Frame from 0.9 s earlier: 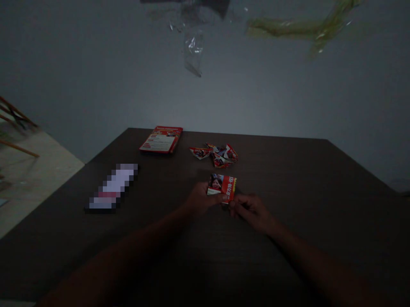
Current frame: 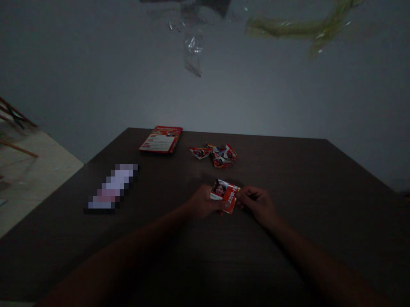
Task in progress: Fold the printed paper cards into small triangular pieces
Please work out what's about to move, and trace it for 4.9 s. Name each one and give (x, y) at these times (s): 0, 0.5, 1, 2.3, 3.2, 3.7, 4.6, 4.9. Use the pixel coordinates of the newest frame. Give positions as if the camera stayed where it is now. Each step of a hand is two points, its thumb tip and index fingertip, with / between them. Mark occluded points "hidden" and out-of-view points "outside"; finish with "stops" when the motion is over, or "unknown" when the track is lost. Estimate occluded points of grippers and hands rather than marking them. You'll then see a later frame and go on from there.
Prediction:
red and white folded paper card: (225, 195) (224, 190) (229, 190) (231, 197) (234, 211) (234, 207) (228, 197) (225, 190)
left hand: (233, 207)/(231, 205) (228, 201)/(224, 200) (227, 194)/(226, 196) (229, 200)/(228, 202) (230, 212)/(229, 215) (230, 207)/(229, 212) (224, 195)/(220, 181) (221, 190)/(216, 179)
right hand: (236, 195)/(238, 200) (239, 194)/(241, 200) (236, 197)/(239, 205) (242, 192)/(239, 192) (235, 197)/(232, 200) (242, 189)/(235, 197) (236, 196)/(238, 202) (235, 199)/(236, 185)

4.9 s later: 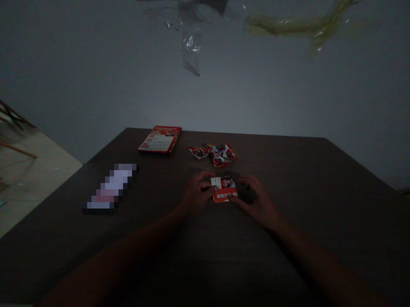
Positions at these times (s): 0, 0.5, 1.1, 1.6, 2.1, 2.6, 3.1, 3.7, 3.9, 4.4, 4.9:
red and white folded paper card: (224, 189) (224, 188) (225, 189) (223, 202) stops
left hand: (220, 189)/(215, 178) (221, 190)/(218, 188) (217, 197)/(221, 189) (221, 208)/(222, 205) (220, 211)/(224, 202) (215, 205)/(214, 201) (212, 203)/(207, 201) (212, 198)/(209, 199) (213, 197)/(209, 198) (216, 195)/(211, 196) (216, 195)/(211, 196)
right hand: (234, 199)/(235, 184) (235, 199)/(232, 194) (238, 197)/(236, 193) (233, 207)/(228, 206) (232, 207)/(226, 203) (232, 205)/(226, 203) (232, 204)/(227, 202) (232, 198)/(234, 200) (232, 196)/(236, 199) stops

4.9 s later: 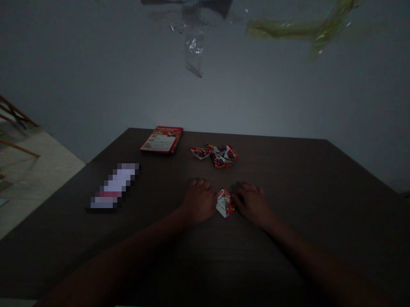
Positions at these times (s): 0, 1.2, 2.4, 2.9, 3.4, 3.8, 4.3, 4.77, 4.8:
left hand: (218, 196)/(213, 196) (218, 197)/(216, 196) (220, 201)/(212, 200) (213, 201)/(208, 199) (211, 201)/(205, 199) (210, 201)/(205, 200) (210, 201)/(207, 198) (223, 201)/(221, 197) (224, 201)/(221, 197)

